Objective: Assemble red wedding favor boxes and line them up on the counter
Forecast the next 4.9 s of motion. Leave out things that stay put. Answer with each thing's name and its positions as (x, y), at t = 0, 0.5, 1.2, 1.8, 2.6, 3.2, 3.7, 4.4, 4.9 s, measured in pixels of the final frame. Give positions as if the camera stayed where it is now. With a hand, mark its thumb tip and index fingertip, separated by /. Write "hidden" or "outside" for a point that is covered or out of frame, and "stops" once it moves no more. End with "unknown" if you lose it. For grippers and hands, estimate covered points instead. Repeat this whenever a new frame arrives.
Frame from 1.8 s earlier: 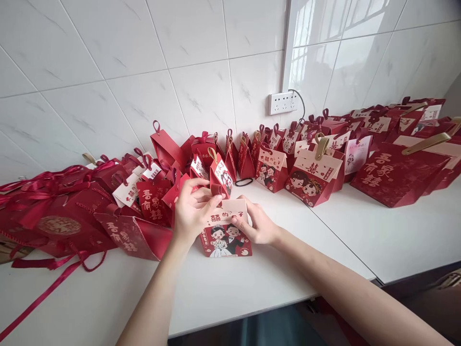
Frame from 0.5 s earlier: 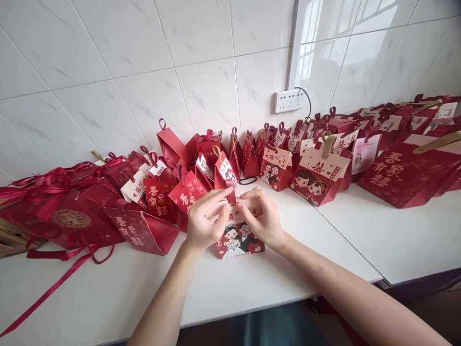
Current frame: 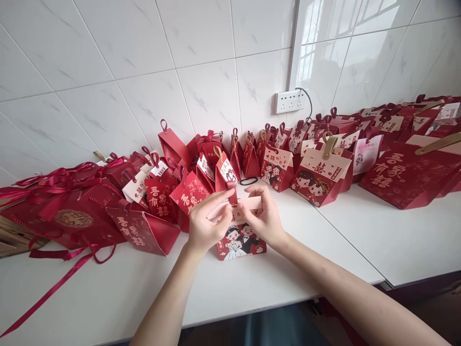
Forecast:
red favor box with cartoon couple and cream flap: (241, 234) (241, 234) (241, 234) (242, 235) (242, 235) (242, 236) (243, 235) (238, 226) (248, 191)
left hand: (229, 204)/(236, 190) (230, 204)/(236, 191) (229, 203)/(236, 190) (229, 203)/(237, 191) (228, 203)/(236, 191) (229, 208)/(235, 191) (228, 205)/(236, 191) (222, 199)/(212, 180) (239, 202)/(233, 194)
right hand: (238, 204)/(245, 197) (235, 204)/(243, 206) (236, 203)/(240, 209) (239, 204)/(244, 209) (242, 205)/(241, 211) (239, 205)/(243, 216) (241, 206)/(248, 215) (248, 209)/(242, 203) (265, 177)/(263, 180)

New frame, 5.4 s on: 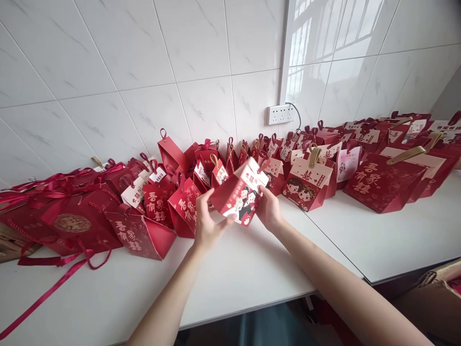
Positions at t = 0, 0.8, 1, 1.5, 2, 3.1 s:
red favor box with cartoon couple and cream flap: (240, 195) (229, 199) (228, 198) (228, 199) (228, 199) (252, 200)
left hand: (234, 212)/(213, 191) (215, 195)/(216, 201) (212, 195)/(217, 202) (212, 195)/(217, 202) (212, 196)/(218, 202) (233, 221)/(230, 225)
right hand: (257, 185)/(251, 187) (251, 184)/(251, 199) (249, 183)/(251, 199) (248, 187)/(253, 201) (248, 186)/(255, 201) (272, 201)/(269, 203)

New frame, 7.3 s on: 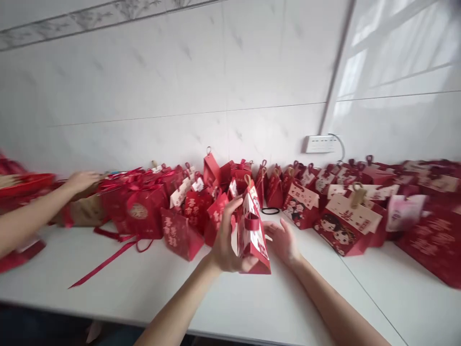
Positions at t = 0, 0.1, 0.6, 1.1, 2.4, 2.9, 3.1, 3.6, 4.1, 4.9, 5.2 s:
red favor box with window and white flap: (253, 235) (264, 240) (261, 230) (266, 244) (263, 243) (257, 243) (256, 244) (257, 244) stops
left hand: (258, 258)/(239, 199) (265, 244)/(258, 205) (254, 224)/(245, 208) (260, 239)/(264, 228) (252, 230)/(267, 232) (253, 229)/(264, 222) (252, 226)/(260, 211) (254, 227)/(259, 209) stops
right hand: (277, 217)/(261, 227) (288, 213)/(269, 219) (274, 212)/(278, 203) (272, 219)/(269, 212) (265, 224)/(274, 232) (268, 231)/(268, 230) (268, 230)/(262, 228) (268, 229)/(261, 227) (264, 229)/(264, 228) (262, 222)/(263, 227) (263, 222)/(264, 227)

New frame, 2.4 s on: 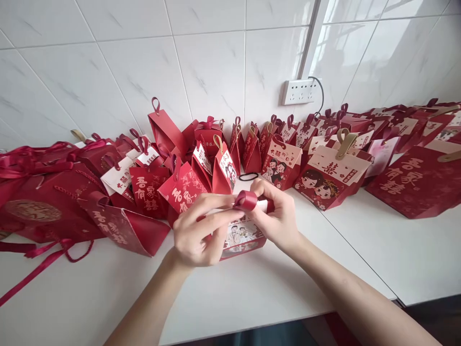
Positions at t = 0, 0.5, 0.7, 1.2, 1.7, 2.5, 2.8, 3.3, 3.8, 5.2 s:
red favor box with window and white flap: (240, 231) (231, 233) (230, 234) (232, 233) (231, 233) (233, 233) (236, 233) (236, 236) (235, 238) (229, 238)
left hand: (223, 213)/(246, 213) (224, 211)/(239, 201) (223, 207)/(232, 184) (226, 208)/(230, 181) (225, 205)/(228, 180) (227, 202)/(228, 179) (227, 203)/(228, 180) (227, 203)/(225, 178) (227, 205)/(217, 173) (227, 203)/(219, 197)
right hand: (241, 200)/(255, 210) (246, 209)/(246, 210) (247, 208)/(238, 208) (246, 206)/(236, 207) (241, 207)/(240, 207) (238, 199)/(239, 205) (239, 199)/(240, 205) (241, 201)/(239, 205) (240, 203)/(238, 205) (243, 206)/(241, 192)

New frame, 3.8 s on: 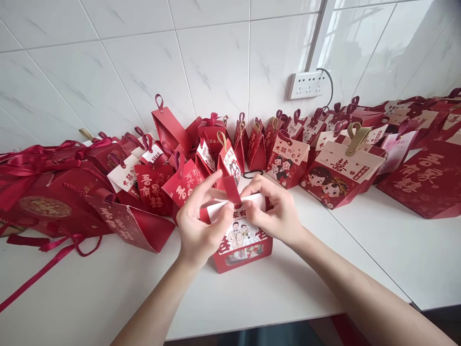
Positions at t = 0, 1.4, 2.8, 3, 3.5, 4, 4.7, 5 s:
red favor box with window and white flap: (240, 236) (234, 237) (239, 230) (244, 220) (254, 196) (258, 200) (259, 207) (258, 207)
left hand: (231, 203)/(221, 170) (231, 201)/(223, 195) (217, 197)/(221, 196) (219, 191)/(225, 189) (239, 198)/(237, 190) (239, 211)/(237, 195) (244, 214)/(242, 206) (244, 214)/(242, 206)
right hand: (245, 201)/(243, 203) (248, 204)/(246, 189) (242, 195)/(247, 185) (248, 182)/(253, 184) (276, 162)/(274, 171) (281, 169)/(282, 177) (274, 163)/(277, 174) (273, 162)/(276, 175)

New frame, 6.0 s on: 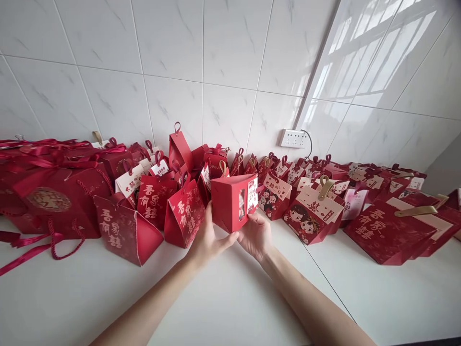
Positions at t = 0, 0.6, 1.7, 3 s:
red favor box with window and white flap: (235, 202) (238, 198) (233, 194) (248, 208)
left hand: (237, 231)/(218, 197) (237, 230)/(220, 199) (234, 221)/(229, 203) (237, 240)/(233, 205)
right hand: (247, 214)/(241, 206) (250, 208)/(239, 206) (255, 202)/(240, 213) (252, 210)/(242, 217)

